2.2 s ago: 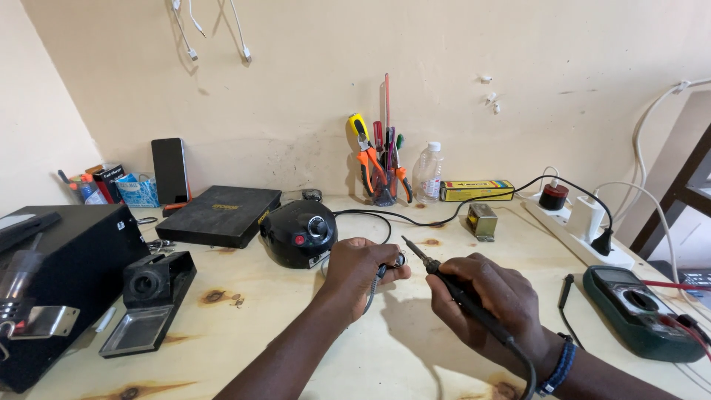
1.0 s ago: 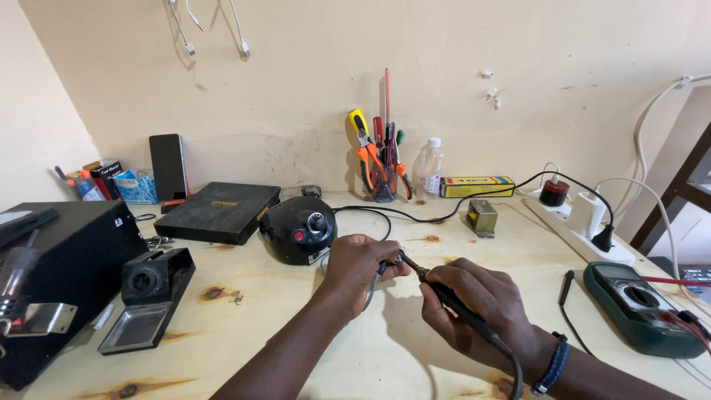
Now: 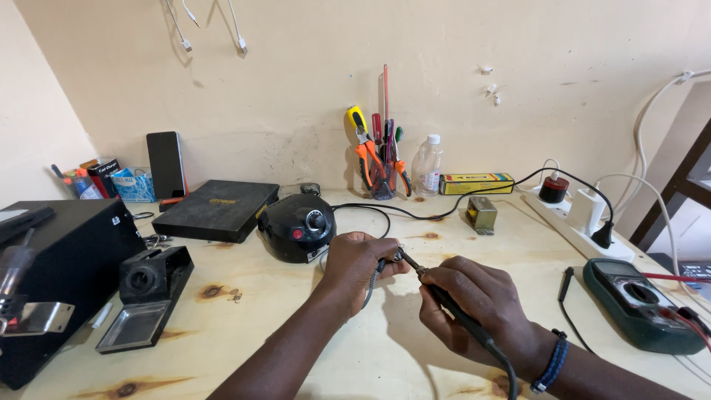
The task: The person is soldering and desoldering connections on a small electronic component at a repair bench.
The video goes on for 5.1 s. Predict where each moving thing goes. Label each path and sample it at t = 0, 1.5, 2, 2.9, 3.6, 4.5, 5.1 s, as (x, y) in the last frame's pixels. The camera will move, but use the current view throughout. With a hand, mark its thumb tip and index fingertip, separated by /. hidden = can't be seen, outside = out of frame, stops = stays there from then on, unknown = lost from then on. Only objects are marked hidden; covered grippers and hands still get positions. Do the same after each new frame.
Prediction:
black soldering iron: (448, 300) (459, 275) (468, 286) (467, 285) (463, 271) (136, 285) (134, 297)
silver and black rotary handpiece: (397, 256) (397, 252) (397, 250) (395, 249) (395, 252) (416, 260) (422, 252)
grey coiled cable with plug: (370, 289) (370, 286) (371, 286) (369, 284) (370, 290) (333, 272) (333, 269)
left hand: (398, 244)/(383, 249) (399, 244)/(382, 248) (400, 241)/(384, 246) (396, 239)/(387, 245) (397, 245)/(384, 249) (407, 273)/(406, 270) (401, 253)/(402, 256)
right hand: (422, 288)/(425, 277) (436, 268)/(441, 251) (439, 275)/(446, 267) (435, 275)/(447, 264) (433, 264)/(447, 248) (135, 285)/(126, 281) (317, 193)/(306, 171)

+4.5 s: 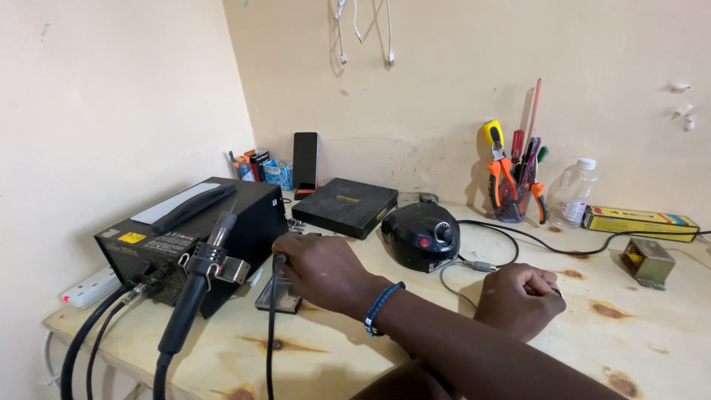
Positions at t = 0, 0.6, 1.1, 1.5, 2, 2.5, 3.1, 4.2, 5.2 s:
silver and black rotary handpiece: (554, 291) (561, 284) (566, 279) (576, 271) (600, 255) (601, 251) (592, 254) stops
grey coiled cable with plug: (452, 284) (445, 281) (529, 330) (545, 329) (542, 331) (474, 278) (465, 279) stops
left hand: (541, 304)/(539, 300) (527, 279)/(525, 283) (569, 283)/(565, 277) (591, 288)/(577, 276) (599, 304)/(584, 288) (589, 308)/(590, 289) (575, 298)/(574, 280) (578, 284)/(581, 273) (572, 291)/(559, 264)
right hand: (285, 261)/(278, 255) (450, 202)/(443, 180) (565, 247)/(549, 266) (575, 254)/(568, 262) (590, 245)/(586, 247) (591, 243)/(599, 251) (586, 246)/(581, 244) (581, 248)/(575, 245) (579, 249)/(578, 245)

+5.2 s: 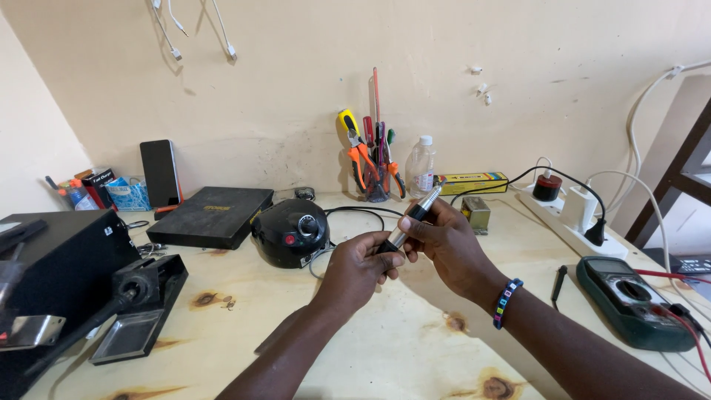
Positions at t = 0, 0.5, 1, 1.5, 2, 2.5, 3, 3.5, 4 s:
left hand: (401, 258)/(395, 237) (399, 259)/(392, 237) (397, 256)/(389, 236) (392, 254)/(385, 237) (390, 249)/(389, 238) (389, 253)/(388, 240) (388, 255)/(386, 240) (396, 244)/(395, 240) (404, 252)/(398, 237)
right hand: (399, 221)/(401, 217) (398, 225)/(398, 221) (397, 229)/(401, 226) (399, 225)/(402, 226) (397, 225)/(399, 226) (394, 228)/(397, 223) (393, 232)/(398, 231) (395, 214)/(399, 229) (406, 220)/(412, 225)

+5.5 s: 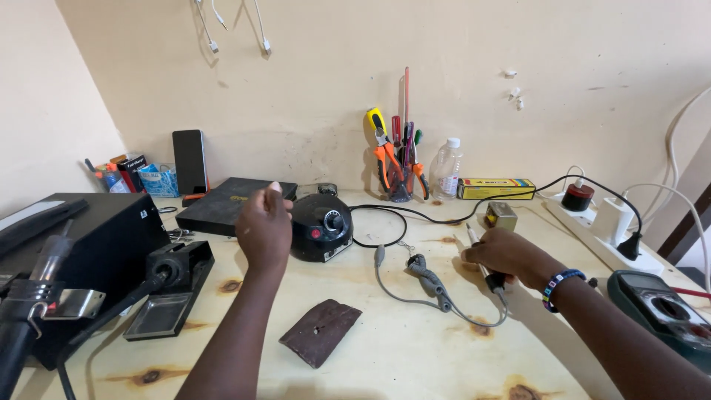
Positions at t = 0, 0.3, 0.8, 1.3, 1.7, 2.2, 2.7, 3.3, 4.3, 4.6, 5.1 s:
grey coiled cable with plug: (432, 286) (436, 282) (436, 282) (436, 282) (436, 282) (436, 282) (452, 288) (441, 286) (444, 285) (444, 283) (442, 279)
left hand: (273, 189)/(285, 198) (270, 213)/(273, 215) (303, 226)/(292, 202) (310, 229)/(303, 206) (311, 229)/(304, 207) (312, 227)/(304, 207) (311, 227)/(304, 206) (377, 235)/(379, 219) (390, 277)/(385, 252) (377, 231)/(363, 229) (265, 203)/(272, 213)
right hand: (468, 259)/(480, 265) (477, 265)/(489, 266) (432, 228)/(437, 229) (338, 312)/(346, 309) (338, 312)/(346, 309) (341, 307)/(352, 310) (389, 275)/(377, 251) (380, 266)/(372, 251) (391, 272)/(384, 263) (379, 258)/(386, 255) (376, 263)/(379, 266)

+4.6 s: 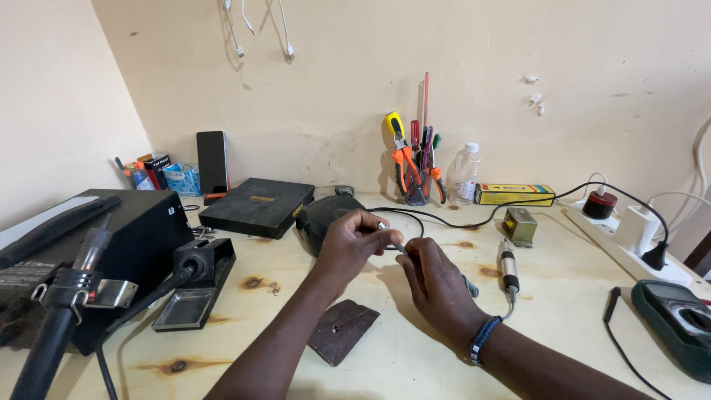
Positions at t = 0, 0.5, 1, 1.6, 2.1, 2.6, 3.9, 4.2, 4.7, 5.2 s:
grey coiled cable with plug: (469, 286) (466, 282) (399, 245) (466, 286) (450, 275) (444, 275) stops
left hand: (402, 232)/(387, 230) (291, 202)/(296, 212) (390, 254)/(402, 230) (391, 246)/(394, 235) (297, 200)/(303, 216) (297, 198)/(293, 206) (303, 201)/(298, 204) stops
right hand: (402, 259)/(409, 257) (399, 264)/(401, 268) (403, 255)/(403, 257) (393, 262)/(394, 252) (379, 260)/(382, 267) (366, 264)/(372, 266) (362, 266)/(366, 264) stops

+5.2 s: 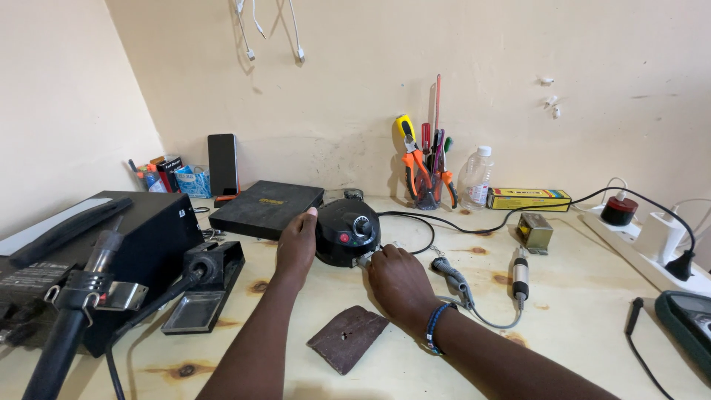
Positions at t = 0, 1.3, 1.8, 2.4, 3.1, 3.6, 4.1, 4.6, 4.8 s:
silver and black rotary handpiece: (520, 273) (521, 272) (511, 260) (561, 217) (564, 222) (564, 221) (557, 231) (545, 237) (544, 237)
grey coiled cable with plug: (455, 280) (456, 283) (456, 283) (463, 283) (476, 280) (477, 280) (471, 281) stops
left hand: (315, 207)/(309, 208) (315, 207)/(310, 209) (344, 210)/(312, 207) (357, 258)/(311, 206) (356, 252)/(312, 207) stops
right hand: (373, 268)/(377, 268) (508, 251)/(532, 272) (496, 253)/(514, 251) (546, 240)/(549, 224) (550, 237)/(557, 231) (550, 237)/(556, 231) (540, 245)/(541, 242) (529, 254)/(532, 247) (529, 254)/(532, 246)

